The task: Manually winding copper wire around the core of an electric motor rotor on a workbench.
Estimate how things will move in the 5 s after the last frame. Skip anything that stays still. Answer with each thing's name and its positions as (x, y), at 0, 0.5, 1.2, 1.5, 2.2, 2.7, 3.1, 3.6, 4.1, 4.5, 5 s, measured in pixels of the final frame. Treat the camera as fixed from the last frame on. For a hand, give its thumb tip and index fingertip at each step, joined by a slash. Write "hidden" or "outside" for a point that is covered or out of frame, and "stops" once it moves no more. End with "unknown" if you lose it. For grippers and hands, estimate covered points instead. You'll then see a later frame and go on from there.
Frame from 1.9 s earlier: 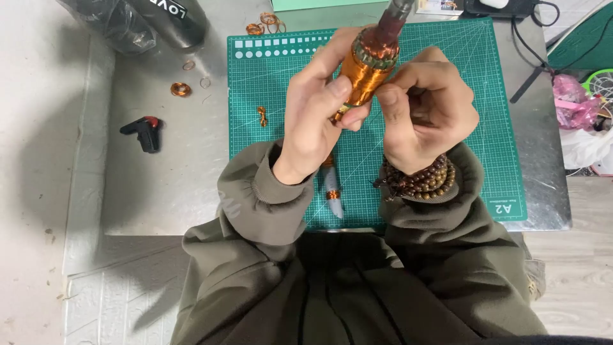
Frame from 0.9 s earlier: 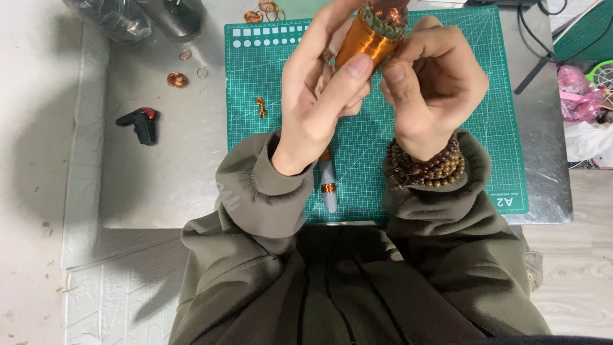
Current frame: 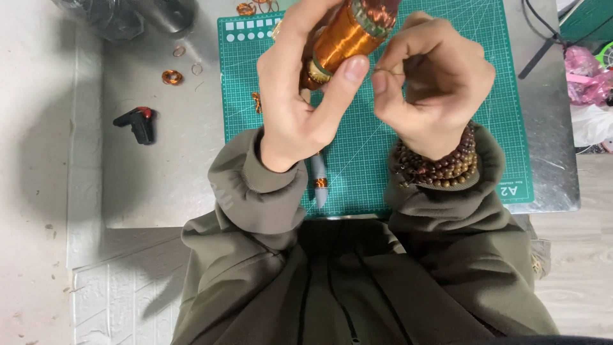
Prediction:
large copper-wound motor rotor: (349, 38) (356, 41) (364, 48) (340, 52) (319, 49) (315, 42) (316, 55) (293, 45) (320, 38) (325, 26) (332, 47)
left hand: (355, 67)/(341, 3) (360, 61)/(351, 8) (360, 64)/(363, 23) (340, 65)/(331, 19) (321, 71)/(307, 20) (315, 59)/(296, 21) (314, 72)/(301, 31) (303, 64)/(268, 20) (332, 61)/(306, 2) (327, 56)/outside (295, 45)/outside
right hand: (371, 67)/(387, 70) (356, 58)/(346, 59) (365, 66)/(360, 82) (350, 37)/(341, 61) (334, 26)/(334, 49) (344, 63)/(342, 77) (346, 83)/(345, 96) (339, 103)/(339, 103) (332, 89)/(334, 70) (361, 38)/(364, 47) (362, 49)/(365, 56)

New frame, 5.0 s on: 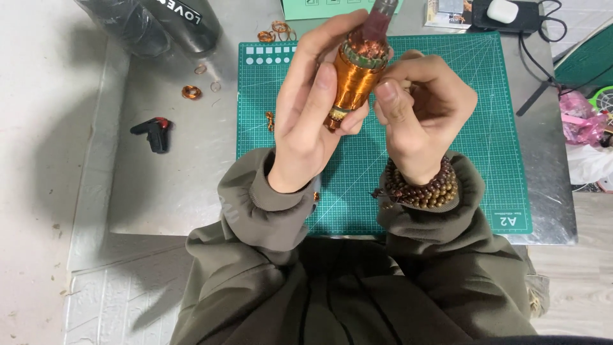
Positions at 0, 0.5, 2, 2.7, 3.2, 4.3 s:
large copper-wound motor rotor: (357, 79) (357, 71) (363, 56) (363, 60) (368, 58) (365, 63)
left hand: (326, 75)/(357, 24) (343, 84)/(362, 22) (350, 62)/(366, 18) (339, 73)/(369, 29) (350, 70)/(364, 23) (342, 71)/(360, 23)
right hand: (383, 81)/(383, 87) (384, 82)/(384, 88) (380, 66)/(386, 73) (381, 81)/(385, 83) (385, 77)/(389, 80) (382, 82)/(387, 88)

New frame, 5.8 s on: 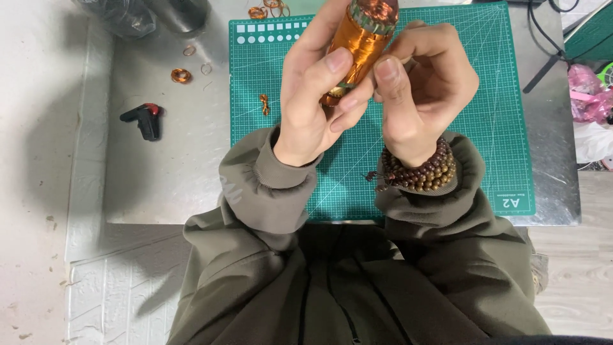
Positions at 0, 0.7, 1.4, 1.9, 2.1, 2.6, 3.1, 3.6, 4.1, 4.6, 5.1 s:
large copper-wound motor rotor: (360, 45) (366, 38) (370, 43) (375, 46) (377, 48) (375, 38) (372, 42) (376, 40) (373, 41) (365, 37) (375, 42)
left hand: (344, 56)/outside (335, 38)/outside (354, 55)/outside (340, 46)/(375, 7) (336, 49)/(377, 3) (346, 46)/outside (355, 55)/(370, 5) (342, 49)/outside (355, 51)/outside (332, 37)/(369, 5) (361, 57)/(372, 1)
right hand: (384, 61)/(390, 63) (391, 56)/(397, 59) (389, 64)/(396, 64) (397, 65)/(401, 71) (405, 66)/(408, 69) (400, 54)/(405, 59) (397, 56)/(403, 59) (396, 55)/(403, 62) (393, 54)/(401, 62) (386, 55)/(395, 59) (400, 54)/(407, 56)

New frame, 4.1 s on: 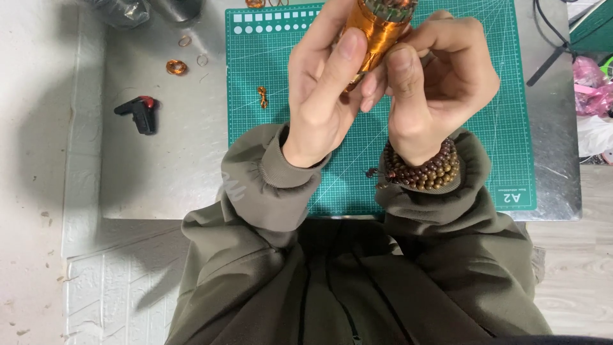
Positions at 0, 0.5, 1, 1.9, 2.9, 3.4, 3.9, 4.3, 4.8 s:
large copper-wound motor rotor: (376, 33) (368, 29) (378, 33) (379, 34) (369, 26) (355, 27) (357, 31) stops
left hand: (357, 43)/outside (333, 29)/outside (364, 50)/outside (359, 45)/outside (348, 41)/outside (331, 32)/outside (329, 27)/outside (329, 19)/outside (352, 46)/outside
right hand: (399, 46)/(406, 55) (391, 47)/(399, 52) (405, 47)/(412, 49) (411, 44)/(419, 51) (403, 46)/(407, 43) (399, 28)/(406, 39) (399, 34)/(407, 39) (396, 45)/(399, 44) (391, 46)/(399, 45)

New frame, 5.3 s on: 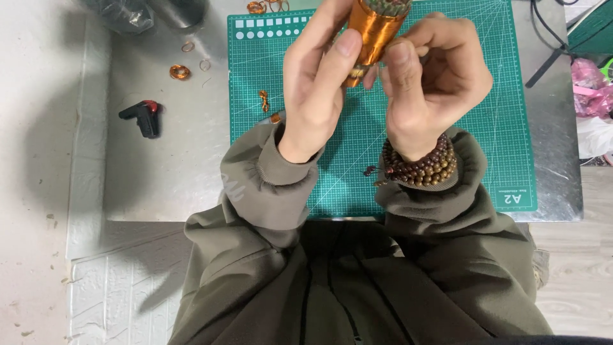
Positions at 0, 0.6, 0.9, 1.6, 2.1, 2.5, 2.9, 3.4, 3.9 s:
large copper-wound motor rotor: (373, 29) (368, 33) (367, 35) (361, 39) (377, 37) (378, 36) (370, 30) (361, 40) (373, 44)
left hand: (350, 41)/outside (346, 46)/outside (336, 31)/outside (352, 59)/outside (352, 53)/outside (351, 49)/outside (365, 56)/outside (378, 62)/outside (368, 72)/outside
right hand: (399, 52)/(404, 52) (400, 50)/(405, 53) (396, 53)/(397, 55) (398, 55)/(402, 58) (405, 55)/(407, 59) (406, 54)/(411, 58) (393, 49)/(403, 54) (382, 55)/(396, 54) (410, 55)/(416, 56)

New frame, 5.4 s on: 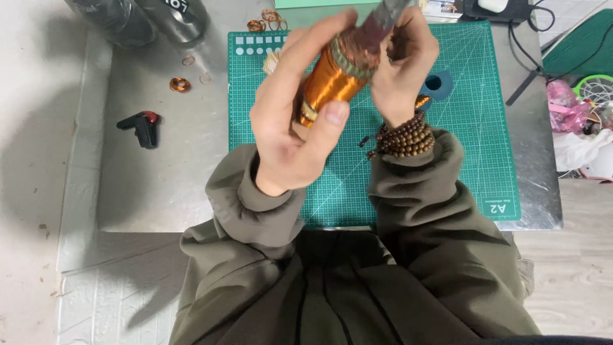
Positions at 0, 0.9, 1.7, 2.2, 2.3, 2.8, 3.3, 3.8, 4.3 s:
large copper-wound motor rotor: (337, 79) (312, 118) (191, 134) (179, 136) (209, 99) (333, 111) (332, 78) (346, 72) (353, 56)
slim gray rod with copper bands: hidden hidden (319, 81) (380, 115) (393, 133) (397, 161) hidden hidden hidden
left hand: (340, 111)/(339, 30) (314, 151)/(309, 64) (211, 161)/(150, 76) (190, 164)/(128, 88) (226, 118)/(169, 57) (337, 138)/(335, 54) (327, 102)/(333, 24) (327, 81)/(352, 17) (331, 66)/(355, 8)
right hand: (375, 23)/(383, 41) (339, 66)/(342, 60) (329, 91)/(329, 62) (380, 129)/(390, 127) (394, 151)/(408, 153) (378, 163)/(387, 103) (359, 97)/(364, 100) (371, 81)/(378, 92) (372, 71)/(381, 75)

